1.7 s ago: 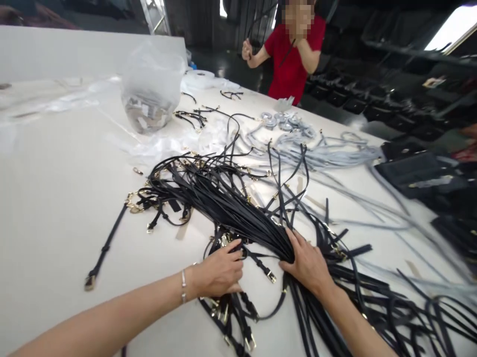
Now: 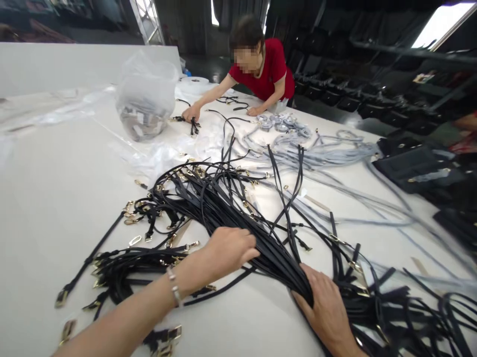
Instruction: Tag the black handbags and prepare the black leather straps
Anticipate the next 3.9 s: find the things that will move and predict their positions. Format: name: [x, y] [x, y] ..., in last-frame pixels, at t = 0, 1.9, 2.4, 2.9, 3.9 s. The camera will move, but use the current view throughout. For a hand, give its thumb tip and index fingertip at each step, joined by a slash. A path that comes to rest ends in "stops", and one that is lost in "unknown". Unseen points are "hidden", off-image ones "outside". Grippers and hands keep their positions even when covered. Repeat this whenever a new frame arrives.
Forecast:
bundle of long black leather straps: [272, 253] hidden [252, 251] [259, 258] [266, 261]
few straps in translucent sleeves: [365, 208] [365, 208] [365, 208] [357, 198] [394, 210]
left hand: [258, 252]/[248, 253] [243, 193]/[244, 190] [263, 198]/[265, 192] [256, 242]/[264, 241] [258, 237]/[262, 235]

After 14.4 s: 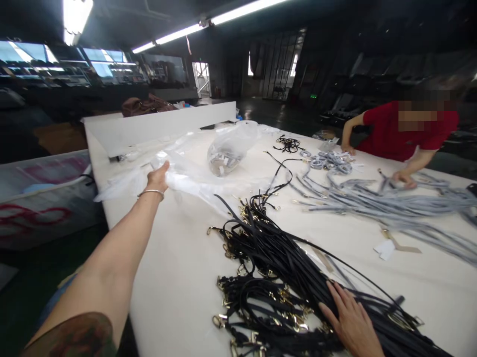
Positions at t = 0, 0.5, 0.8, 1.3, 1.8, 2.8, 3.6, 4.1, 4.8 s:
bunch of translucent white sleeves: [186, 183] [182, 134] [178, 92] [322, 239] [345, 248] stops
right hand: [323, 304]/[326, 284] [320, 308]/[322, 287] [321, 304]/[325, 286] outside outside outside unknown

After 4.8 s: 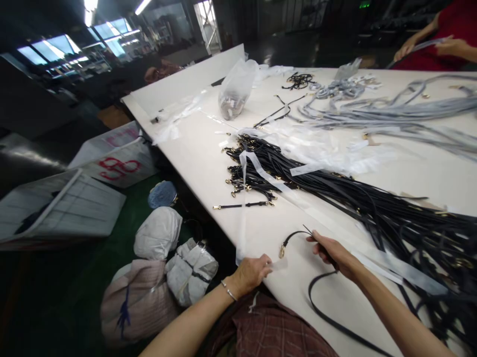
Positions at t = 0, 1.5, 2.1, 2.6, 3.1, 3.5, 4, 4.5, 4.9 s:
single translucent white sleeve: [242, 253] outside outside outside outside outside outside outside outside
long black strap with gold clasp: [320, 246] hidden hidden [345, 341] outside outside outside outside outside
left hand: [267, 270]/[268, 266] outside outside outside outside outside outside outside outside

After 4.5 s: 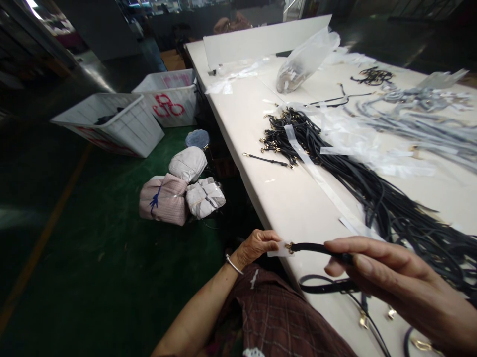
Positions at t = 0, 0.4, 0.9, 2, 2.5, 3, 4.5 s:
single translucent white sleeve: [278, 250] [279, 250] [291, 258] [307, 264] [294, 267] [319, 269] [257, 239]
long black strap with gold clasp: [338, 255] [340, 257] [336, 265] [339, 271] [332, 276] [332, 271] [339, 231]
left hand: [282, 246]/[283, 248] [282, 244]/[284, 244] [294, 259]/[292, 254] [314, 267]/[309, 263] [306, 268]/[303, 262] [326, 279]/[322, 265] [265, 228]/[262, 233]
right hand: [352, 254]/[326, 249] [350, 255]/[325, 249] [333, 263]/[315, 239] [326, 268]/[326, 271] [342, 285]/[340, 286] [326, 272]/[331, 280] [402, 246]/[390, 250]

